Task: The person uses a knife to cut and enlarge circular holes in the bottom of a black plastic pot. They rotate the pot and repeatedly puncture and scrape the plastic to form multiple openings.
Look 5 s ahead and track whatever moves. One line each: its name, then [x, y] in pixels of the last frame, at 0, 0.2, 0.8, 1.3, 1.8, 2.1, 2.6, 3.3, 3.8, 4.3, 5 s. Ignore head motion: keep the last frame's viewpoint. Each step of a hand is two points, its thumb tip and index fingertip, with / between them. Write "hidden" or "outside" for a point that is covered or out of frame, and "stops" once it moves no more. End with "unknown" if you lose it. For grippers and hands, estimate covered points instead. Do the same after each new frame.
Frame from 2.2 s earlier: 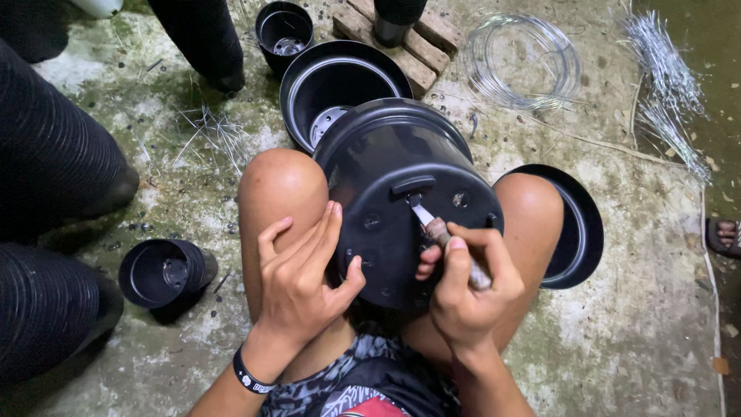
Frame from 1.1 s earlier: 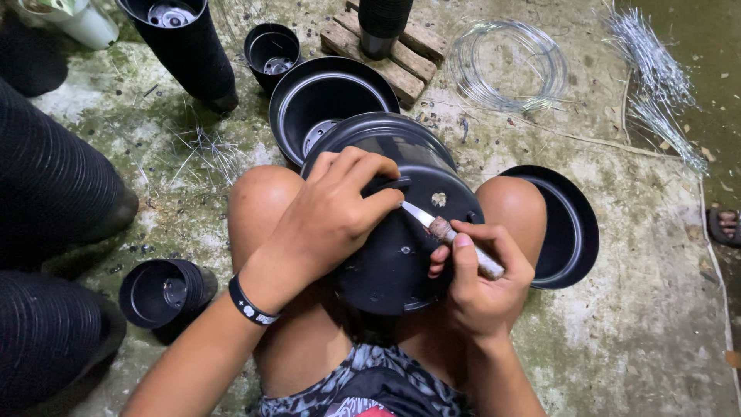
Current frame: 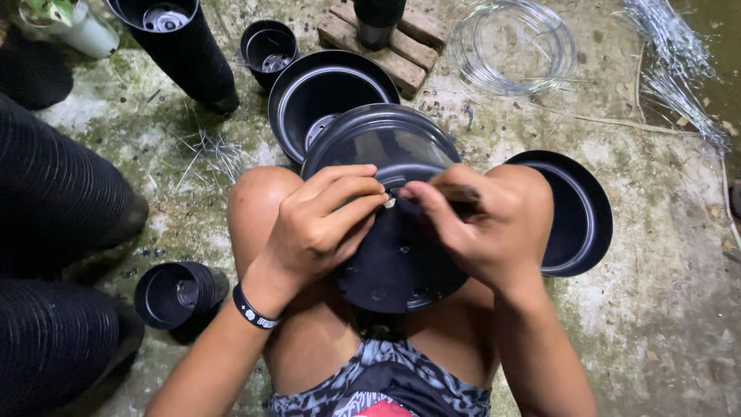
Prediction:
black plastic pot with cut holes: [390, 215] [388, 214] [391, 213] [392, 209] [397, 215] [395, 216] [407, 191] [401, 201] [399, 201] [395, 201] [392, 201]
small knife with wooden handle: [440, 193] [444, 201] [451, 229] [466, 284] [461, 303] [469, 301] [500, 300] [489, 327] [483, 319] [472, 311] [465, 315]
left hand: [371, 212]/[378, 199] [372, 206]/[376, 196] [306, 160]/[297, 157] [353, 206]/[348, 148] [403, 175]/[411, 136] [397, 165]/[400, 130] [349, 147]/[337, 120] [345, 202]/[326, 150] [342, 202]/[325, 151] [337, 202]/[322, 152] [335, 201]/[316, 151]
right hand: [413, 181]/[417, 190] [419, 188]/[428, 198] [449, 225]/[452, 212] [472, 293]/[481, 274] [465, 310]/[471, 294] [473, 308]/[480, 291] [498, 303]/[507, 282] [472, 341]/[486, 310] [470, 330]/[470, 302] [457, 317]/[456, 292] [448, 329]/[448, 295]

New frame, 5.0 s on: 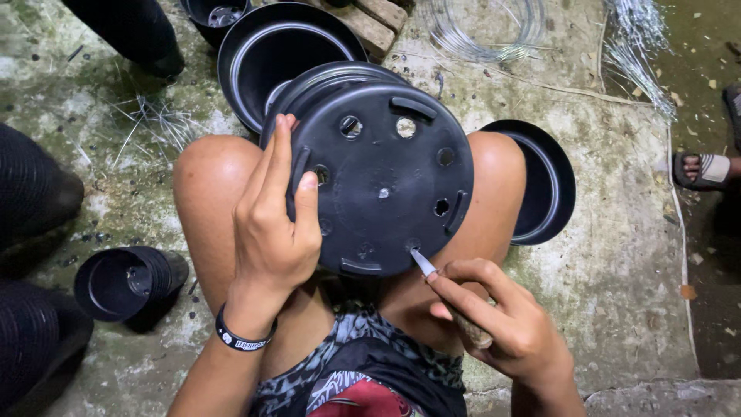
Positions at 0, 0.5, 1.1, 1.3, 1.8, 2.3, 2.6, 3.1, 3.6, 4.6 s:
small knife with wooden handle: [449, 295] [454, 292] [441, 290] [441, 292] [435, 297] [439, 292] [431, 295] [417, 294] [418, 296] [459, 292]
right hand: [431, 310]/[433, 276] [445, 309]/[436, 275] [420, 286]/[427, 263] [420, 287]/[427, 267] [428, 279]/[429, 265] [429, 282]/[435, 261] [423, 284]/[418, 254] [412, 293]/[409, 262] [414, 288]/[411, 259] [465, 279]/[442, 271]

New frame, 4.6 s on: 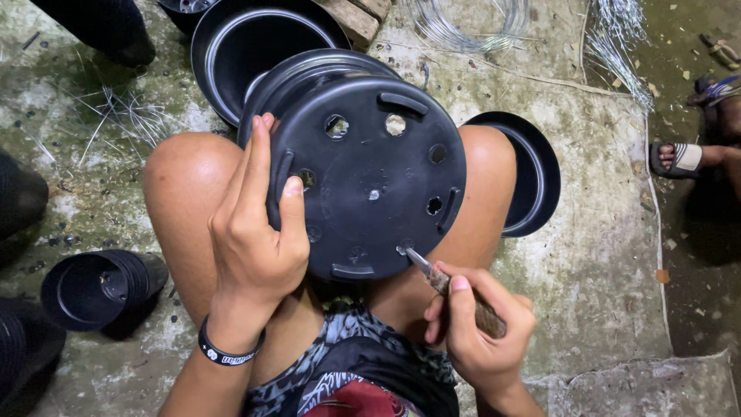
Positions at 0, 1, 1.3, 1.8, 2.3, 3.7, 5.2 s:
small knife with wooden handle: [452, 290] [441, 289] [451, 278] [471, 280] [459, 260] [463, 276] [468, 253]
left hand: [288, 180]/[258, 116] [288, 178]/[255, 116] [286, 180]/[253, 117] [341, 225]/[345, 184] [393, 259]/[403, 239] [403, 253]/[409, 233] [410, 255]/[409, 236]
right hand: [458, 277]/[434, 270] [439, 278]/[431, 268] [435, 259]/[430, 252] [477, 266]/[463, 269] [476, 253]/[453, 254] [457, 256]/[448, 255] [449, 242]/[444, 240]

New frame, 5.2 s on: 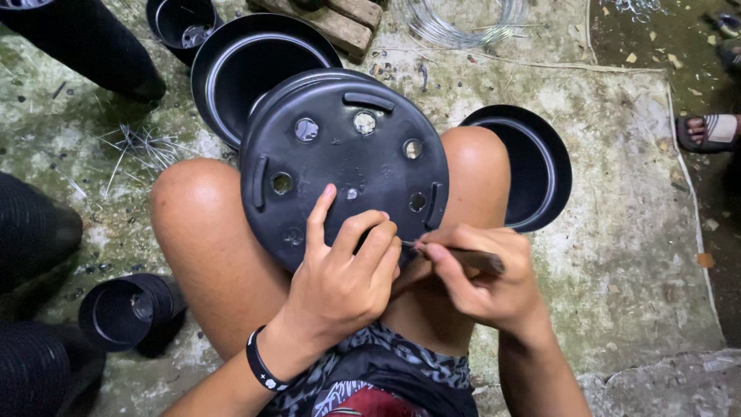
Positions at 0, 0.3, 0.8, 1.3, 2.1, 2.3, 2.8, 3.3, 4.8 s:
black plastic pot with cut holes: [344, 177] [347, 174] [348, 180] [350, 182] [355, 228] [371, 221] [370, 231] [380, 225] [361, 224]
small knife with wooden handle: [452, 254] [456, 242] [502, 258] [504, 271] [520, 263] [500, 264] [512, 268] [467, 261] [431, 224]
left hand: [394, 260]/[391, 241] [392, 255]/[387, 240] [391, 271]/[413, 242] [395, 280]/[381, 267] [370, 196]/[404, 190] [359, 178]/[362, 165] [364, 192]/[363, 171] [352, 190]/[355, 165] [353, 193]/[347, 184]
right hand: [431, 243]/[425, 242] [431, 230]/[428, 235] [505, 245]/[490, 252] [523, 266]/[503, 255] [528, 288]/[522, 245] [508, 289]/[507, 245] [519, 293]/[516, 247] [476, 265]/[466, 240] [437, 230]/[437, 199]

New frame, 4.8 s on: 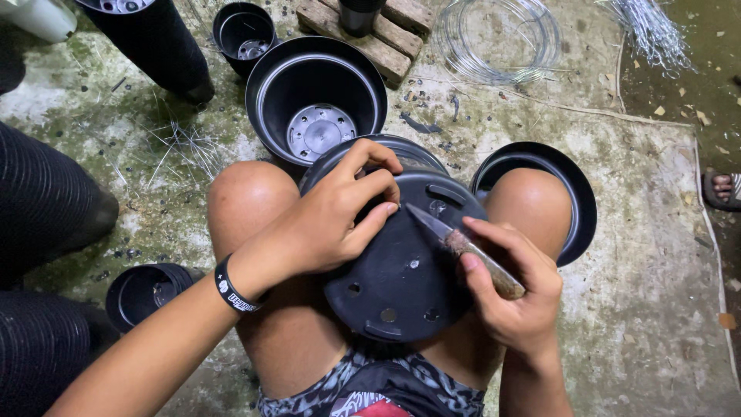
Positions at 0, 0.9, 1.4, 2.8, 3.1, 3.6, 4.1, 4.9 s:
black plastic pot with cut holes: [396, 241] [398, 239] [401, 238] [401, 239] [400, 239] [403, 239] [410, 235] [408, 235]
small knife with wooden handle: [463, 248] [440, 248] [454, 245] [437, 246] [441, 245] [473, 248] [444, 253] [427, 258]
left hand: [392, 210]/[388, 201] [388, 205]/[384, 198] [390, 211]/[388, 201] [390, 212]/[388, 205] [389, 217]/[394, 203] [396, 215]/[407, 196] [396, 200]/[392, 188] [389, 200]/[389, 185]
right hand: [468, 254]/[471, 224] [440, 246]/[443, 236] [457, 247]/[457, 231] [431, 239]/[428, 229] [437, 240]/[438, 230] [479, 245]/[481, 233] [447, 251]/[450, 239] [427, 254]/[431, 238]

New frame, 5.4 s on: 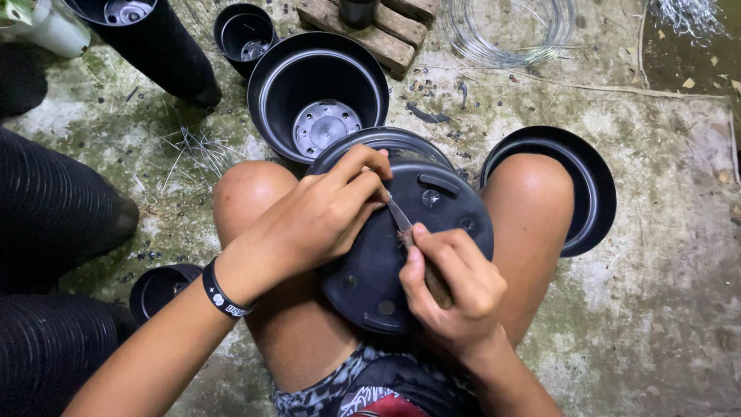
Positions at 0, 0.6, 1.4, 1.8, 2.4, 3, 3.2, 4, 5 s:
small knife with wooden handle: [417, 249] [413, 256] [402, 254] [399, 260] [418, 264] [467, 267] [470, 264] [507, 253] [514, 280]
left hand: [379, 205]/[382, 185] [376, 203]/[381, 185] [374, 205]/[375, 191] [372, 208]/[373, 196] [383, 203]/[377, 193] [379, 218]/[386, 200] [383, 210]/[377, 195] [199, 186]/[192, 171] [356, 226]/[360, 166]
right hand: [419, 248]/[421, 236] [415, 248]/[414, 238] [405, 251]/[406, 241] [397, 250]/[399, 242] [419, 259]/[423, 256] [476, 259]/[475, 248] [481, 261]/[476, 246] [522, 258]/[516, 240] [521, 275]/[518, 262]

